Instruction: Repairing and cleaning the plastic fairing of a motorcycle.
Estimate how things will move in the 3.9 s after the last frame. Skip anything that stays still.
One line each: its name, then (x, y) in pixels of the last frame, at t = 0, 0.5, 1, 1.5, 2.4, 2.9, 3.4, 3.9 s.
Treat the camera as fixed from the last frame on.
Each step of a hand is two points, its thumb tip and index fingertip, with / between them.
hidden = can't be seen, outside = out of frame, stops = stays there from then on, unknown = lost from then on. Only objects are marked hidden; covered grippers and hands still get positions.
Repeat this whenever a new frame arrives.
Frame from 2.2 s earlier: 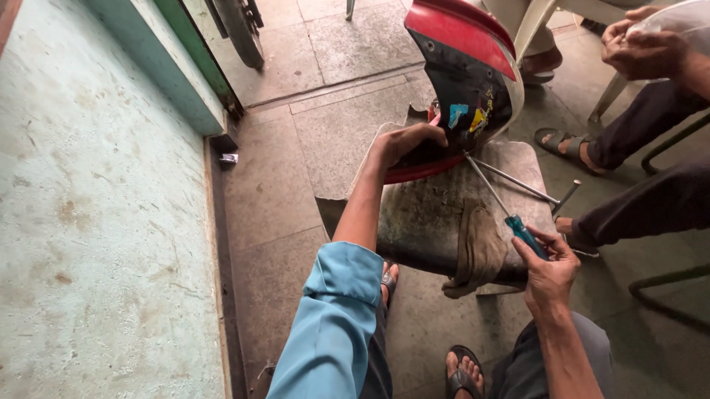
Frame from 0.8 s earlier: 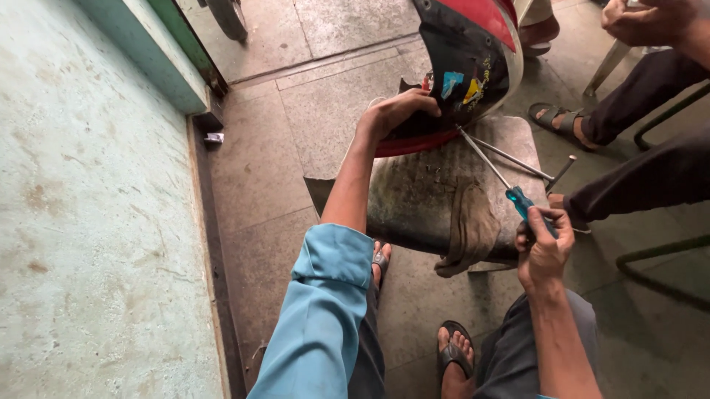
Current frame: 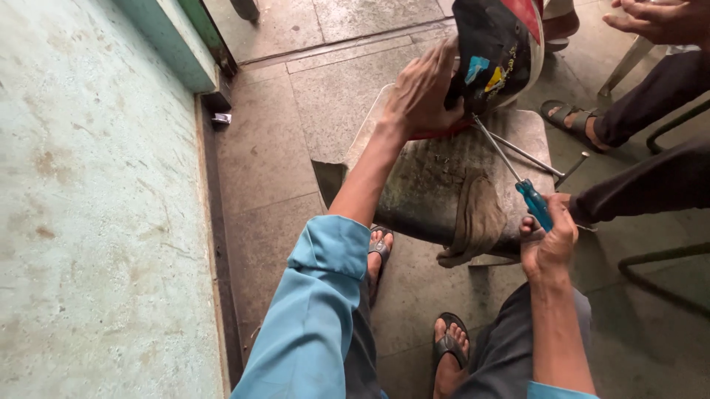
teal-handled screwdriver: (522, 186) (491, 175) (512, 174) (503, 170) (509, 167) (507, 164) (512, 163) (505, 147)
black plastic visor panel with stickers: (488, 58) (472, 42) (458, 60) (463, 54) (463, 44) (463, 35) (467, 34) (426, 36)
red motorcycle headlight fairing: (526, 28) (522, 21) (450, 99) (446, 98) (514, 29) (509, 2) outside outside
left hand: (457, 98)/(457, 44) (441, 90)/(452, 77) (419, 76)/(420, 50) (422, 63)/(410, 54) (421, 54)/(414, 53) (444, 40)/(430, 36) (424, 58)/(416, 43) (408, 57)/(376, 35)
right hand: (549, 198)/(545, 196) (511, 182)/(515, 179) (543, 180)/(547, 182) (538, 179)/(539, 176) (520, 182)/(537, 169) (507, 180)/(521, 168) (500, 178)/(516, 164) (508, 120)/(543, 100)

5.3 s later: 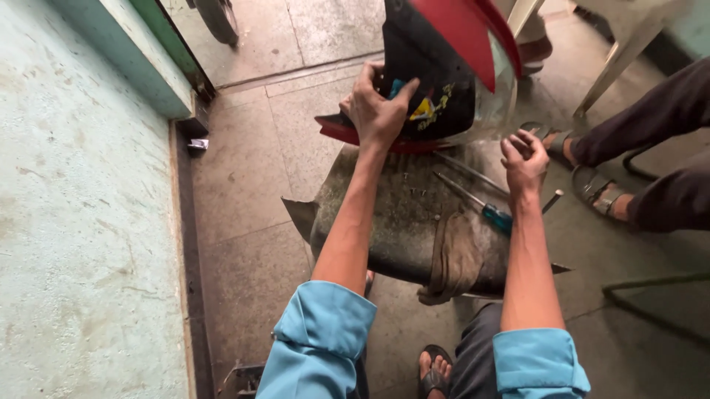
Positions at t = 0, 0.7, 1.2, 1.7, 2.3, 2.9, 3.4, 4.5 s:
black plastic visor panel with stickers: (428, 89) (413, 96) (411, 96) (426, 92) (431, 88) (434, 101) (433, 111) (409, 103)
red motorcycle headlight fairing: (472, 50) (438, 40) (439, 35) (451, 39) (465, 58) (471, 70) (470, 85) (471, 58)
left hand: (417, 81)/(392, 72) (393, 83)/(376, 97) (401, 83)/(380, 88) (405, 81)/(382, 88) (409, 64)/(391, 91) (404, 39)/(397, 54) (409, 49)/(398, 68) (394, 51)/(395, 59)
right hand: (506, 141)/(518, 130) (425, 153)/(461, 105) (429, 161)/(456, 114) (468, 134)/(483, 113) (376, 12)/(376, 10) (395, 25)/(386, 27) (397, 25)/(393, 34) (412, 29)/(413, 37)

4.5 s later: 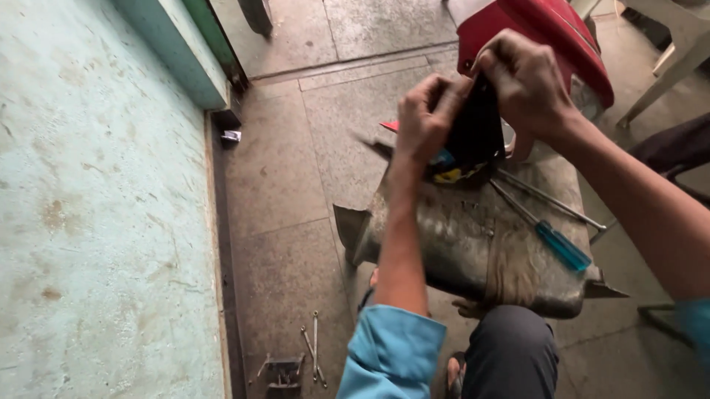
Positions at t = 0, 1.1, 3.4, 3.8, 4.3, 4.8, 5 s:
black plastic visor panel with stickers: (472, 133) (627, 392) outside outside outside outside outside
brown cleaning rag: (508, 269) hidden outside (469, 390) (484, 343) (504, 278) (500, 280)
left hand: (463, 79)/(459, 84) outside/(585, 351) (331, 363)/(324, 368) (318, 394)/outside (317, 371)/(329, 384) (328, 393)/outside (351, 383)/(362, 394)
right hand: (484, 55)/(483, 64) outside outside (418, 367)/(420, 350) (415, 363)/(422, 359) (503, 227)/(494, 225) (517, 237)/(508, 222)

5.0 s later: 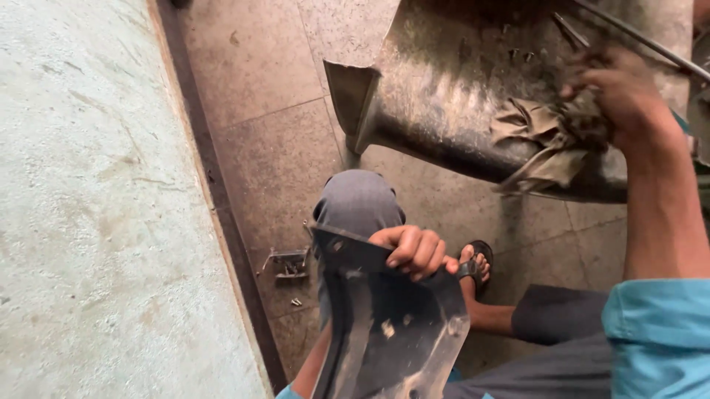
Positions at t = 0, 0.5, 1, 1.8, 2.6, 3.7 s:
black plastic visor panel with stickers: (388, 321) (470, 301) (496, 289) (542, 303) (469, 303) (483, 308)
brown cleaning rag: (551, 139) (534, 367) outside (444, 245) (495, 272) (523, 337)
left hand: (378, 255)/(390, 265) (399, 225)/(467, 224) (432, 280)/(440, 240) (423, 275)/(472, 257) (412, 286)/(455, 262) (398, 297)/(443, 285)
right hand: (579, 82)/(569, 65) (523, 328)/(522, 335) outside (443, 283)/(435, 269) (500, 278)/(486, 263) (474, 341)/(462, 332)

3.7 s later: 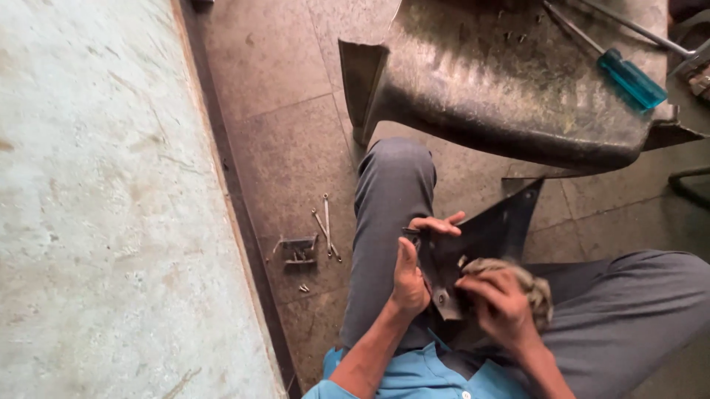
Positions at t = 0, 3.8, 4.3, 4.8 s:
black plastic visor panel with stickers: (477, 246) (482, 276) (527, 214) (544, 176)
brown cleaning rag: (516, 286) hidden hidden (528, 208)
right hand: (471, 294)/(459, 284) (526, 284)/(528, 272) (545, 300)/(552, 291) (485, 202)/(488, 166)

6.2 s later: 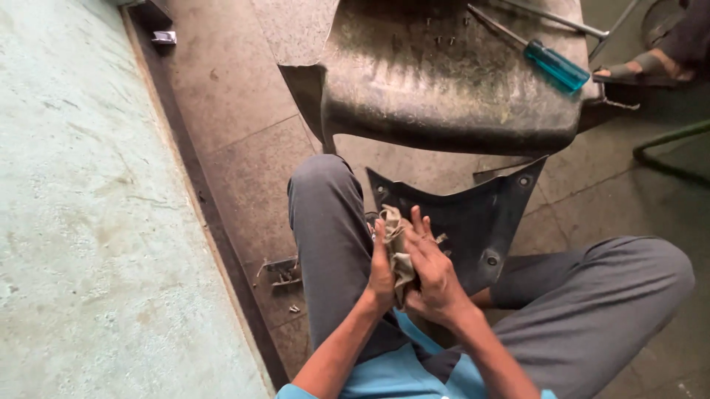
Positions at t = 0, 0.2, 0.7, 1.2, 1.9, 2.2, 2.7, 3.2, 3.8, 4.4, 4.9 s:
black plastic visor panel with stickers: (466, 233) (441, 225) (516, 237) (467, 231) (446, 208) (457, 204) (466, 226) (442, 222) (462, 233) (452, 230) (454, 231)
brown cleaning rag: (397, 246) (422, 309) (420, 210) (562, 157) (525, 214) (460, 250) (505, 331) (482, 271) (390, 249) (572, 250) (519, 228)
left hand: (377, 225)/(412, 220) (367, 217)/(398, 207) (442, 271)/(441, 251) (436, 236)/(433, 217) (392, 213)/(399, 222) (392, 214)/(407, 228) (397, 204)/(411, 202) (423, 232)/(422, 214) (413, 243)/(400, 220) (381, 220)/(415, 201) (401, 234)/(402, 220)
right hand: (417, 275)/(411, 223) (446, 312)/(431, 288) (452, 228)/(444, 190) (540, 207)/(536, 172) (548, 233)/(545, 215) (432, 261)/(421, 236) (530, 278)/(530, 253) (457, 293)/(447, 272) (413, 264)/(401, 239) (557, 271)/(552, 256) (517, 262)/(516, 240)

